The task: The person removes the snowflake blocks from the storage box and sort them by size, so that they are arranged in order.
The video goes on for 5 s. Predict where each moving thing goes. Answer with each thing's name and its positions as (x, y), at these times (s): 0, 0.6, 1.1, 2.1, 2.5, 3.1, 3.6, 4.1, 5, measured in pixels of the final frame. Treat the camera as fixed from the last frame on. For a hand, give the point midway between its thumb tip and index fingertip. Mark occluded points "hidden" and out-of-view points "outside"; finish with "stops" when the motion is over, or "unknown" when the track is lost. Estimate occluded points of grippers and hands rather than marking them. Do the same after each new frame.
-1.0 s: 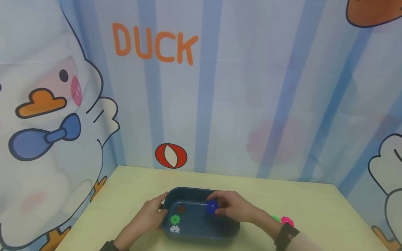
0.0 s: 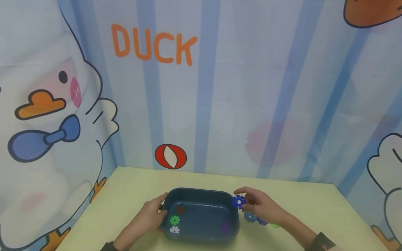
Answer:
dark blue snowflake block: (239, 202) (258, 205) (271, 209) (297, 218) (300, 219) (300, 222) stops
right hand: (234, 195) (251, 198) (264, 201) (290, 209) (292, 211) (292, 214) (291, 210) (275, 203) (246, 195)

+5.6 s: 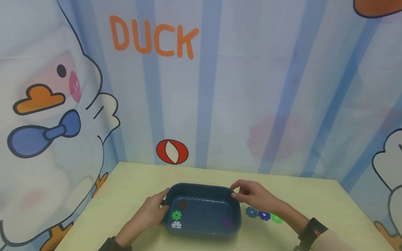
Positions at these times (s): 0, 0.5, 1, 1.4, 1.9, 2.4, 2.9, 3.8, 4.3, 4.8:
purple snowflake block: (227, 222) (227, 222) hidden hidden hidden (222, 206) (233, 201) (264, 203) (283, 205) (295, 208)
right hand: (228, 188) (216, 198) (217, 210) (222, 213) (224, 213) (217, 203) (228, 196) (257, 196) (274, 198) (287, 201)

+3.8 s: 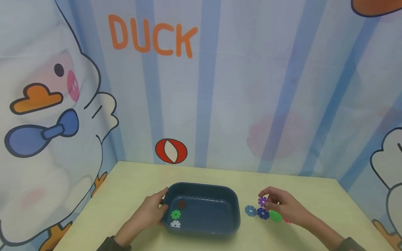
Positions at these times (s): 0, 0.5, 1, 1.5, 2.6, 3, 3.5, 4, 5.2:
purple snowflake block: (263, 202) (281, 204) (294, 207) (308, 212) (312, 220) stops
right hand: (256, 195) (273, 197) (285, 199) (299, 204) (301, 207) (290, 197) (267, 193) (250, 191) (206, 192)

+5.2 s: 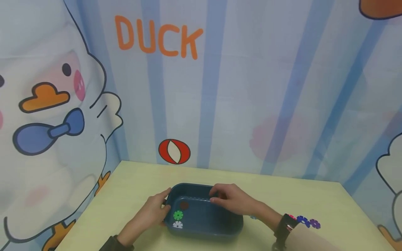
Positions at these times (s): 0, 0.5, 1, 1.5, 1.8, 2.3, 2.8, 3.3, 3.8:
brown snowflake block: (183, 204) (183, 204) (183, 204) (186, 203) (188, 202) (194, 199) (205, 195) (222, 195) (239, 199)
right hand: (209, 193) (192, 197) (185, 198) (184, 201) (187, 201) (190, 199) (202, 194) (219, 192) (234, 193)

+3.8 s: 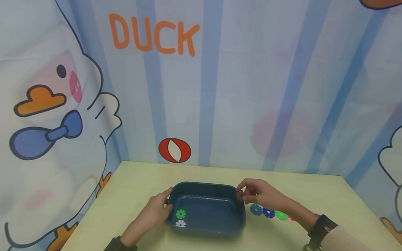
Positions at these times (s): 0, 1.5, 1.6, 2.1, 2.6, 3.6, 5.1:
brown snowflake block: (241, 196) (295, 202) (298, 203) (312, 205) (323, 211) (328, 219) hidden
right hand: (236, 190) (286, 196) (288, 196) (301, 199) (313, 200) (319, 209) (249, 185)

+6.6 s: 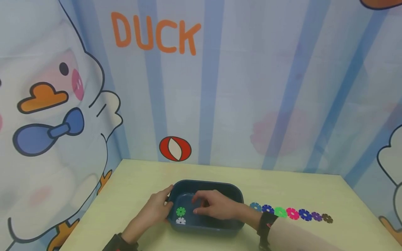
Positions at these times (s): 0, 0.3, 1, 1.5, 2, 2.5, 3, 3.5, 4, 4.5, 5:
white snowflake block: (181, 221) (181, 221) (181, 221) (187, 216) (196, 207) (217, 200) (238, 196) (251, 194) (264, 196) (281, 199) (298, 202)
right hand: (193, 201) (185, 209) (183, 214) (188, 211) (194, 201) (214, 195) (233, 190) (246, 189) (257, 190) (272, 193) (288, 195)

